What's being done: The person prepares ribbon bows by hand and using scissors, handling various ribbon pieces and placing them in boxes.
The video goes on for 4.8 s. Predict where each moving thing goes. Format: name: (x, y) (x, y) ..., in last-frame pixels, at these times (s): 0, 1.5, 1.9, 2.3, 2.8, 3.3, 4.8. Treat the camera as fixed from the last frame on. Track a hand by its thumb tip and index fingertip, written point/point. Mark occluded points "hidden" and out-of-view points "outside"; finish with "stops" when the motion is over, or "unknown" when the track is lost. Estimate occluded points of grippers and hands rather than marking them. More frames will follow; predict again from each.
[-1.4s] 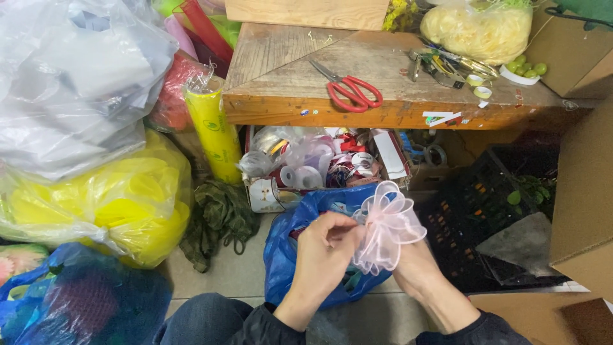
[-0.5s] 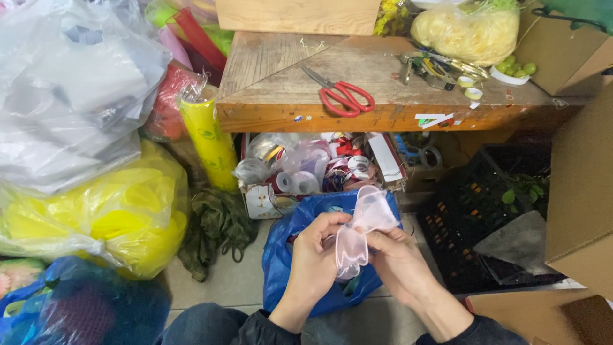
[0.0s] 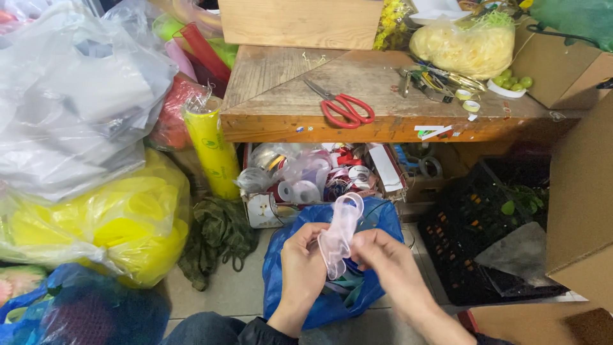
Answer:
sheer pink ribbon bow: (340, 235) (291, 236) (281, 235) (283, 224) (257, 215) (260, 213) hidden
red-handled scissors: (340, 105) (340, 105) (340, 105) (340, 105) (340, 105) (338, 102) (371, 123)
gold twist tie: hidden hidden (346, 223) (337, 252) (370, 274) hidden hidden
left hand: (338, 239)/(337, 232) (295, 235)/(288, 229) (289, 235)/(282, 228) (294, 225)/(292, 220) (270, 216)/(265, 211) (271, 214)/(265, 208) unknown
right hand: (357, 238)/(352, 251) (370, 250)/(374, 250) (355, 233)/(352, 230) (349, 263)/(344, 267) (380, 273)/(372, 276) (351, 119)/(358, 111) (362, 129)/(380, 128)

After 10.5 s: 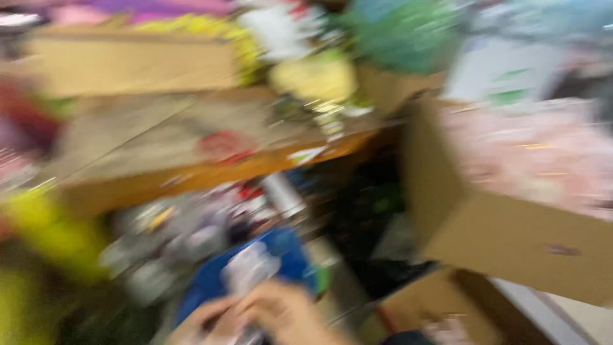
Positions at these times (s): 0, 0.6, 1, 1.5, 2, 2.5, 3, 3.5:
sheer pink ribbon bow: (249, 278) (239, 301) (236, 306) (231, 300) (233, 297) (235, 302) (250, 303) (259, 299)
gold twist tie: hidden (244, 295) (241, 300) (249, 289) (258, 288) (251, 298) (273, 283) (275, 290)
right hand: (252, 305)/(238, 313) (253, 302)/(248, 302) (249, 302)/(243, 302) (264, 290)/(260, 283) (261, 307)/(259, 289) (264, 310)/(250, 314) (275, 286)/(278, 286) (280, 275)/(286, 272)

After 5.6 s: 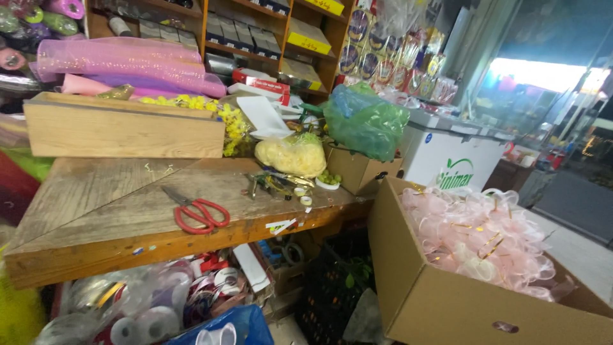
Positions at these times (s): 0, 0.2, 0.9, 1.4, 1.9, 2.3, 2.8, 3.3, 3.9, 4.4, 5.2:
sheer pink ribbon bow: hidden outside outside outside outside (182, 342) (181, 323) outside outside outside outside
gold twist tie: hidden hidden outside outside outside (216, 326) (180, 317) hidden hidden outside hidden

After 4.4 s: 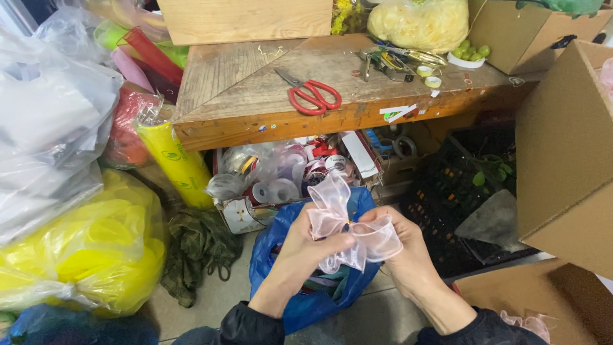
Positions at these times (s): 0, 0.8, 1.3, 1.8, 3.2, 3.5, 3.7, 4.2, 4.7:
sheer pink ribbon bow: (350, 225) (342, 222) (353, 238) (362, 225) (400, 200) (380, 215) (385, 209) (406, 196) (407, 181)
left hand: (353, 235)/(338, 216) (340, 226)/(338, 211) (345, 243)/(348, 223) (337, 218)/(343, 220) (350, 237)/(349, 220) (351, 233)/(350, 217) (364, 254)/(364, 230) (347, 242)/(349, 213) (348, 246)/(338, 217)
right hand: (353, 231)/(361, 228) (404, 198)/(378, 190) (361, 221)/(352, 214) (373, 210)/(374, 209) (410, 191)/(414, 191) (388, 198)/(394, 199) (394, 194)/(397, 197) (418, 183)/(421, 185) (416, 178)/(416, 170)

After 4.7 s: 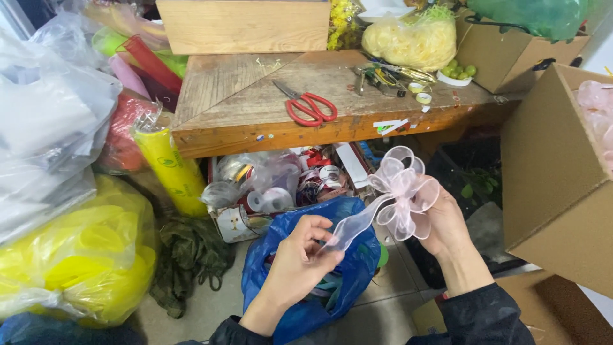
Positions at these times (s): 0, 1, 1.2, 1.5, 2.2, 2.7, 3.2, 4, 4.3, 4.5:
sheer pink ribbon bow: (400, 194) (330, 250) (314, 260) (282, 268) (281, 246) (293, 238) (292, 221) (301, 218) stops
red-handled scissors: (305, 104) (305, 104) (305, 104) (302, 95) (337, 161) (392, 245) (355, 265) (345, 273) (344, 273) (339, 272)
left hand: (343, 257)/(333, 228) (319, 239)/(320, 236) (293, 222)/(279, 220) (258, 246)/(276, 248) (286, 224)/(285, 196) (283, 220)/(292, 196) (297, 233)/(287, 183) (313, 239)/(297, 179) (312, 239)/(295, 179) (314, 240)/(298, 184)
right hand: (408, 191)/(408, 183) (347, 183)/(346, 190) (353, 141)/(352, 138) (318, 111)/(325, 108) (376, 180)/(364, 156) (377, 274)/(380, 211) (363, 280)/(346, 247) (348, 275)/(327, 256) (348, 279)/(329, 268) (350, 276)/(328, 272)

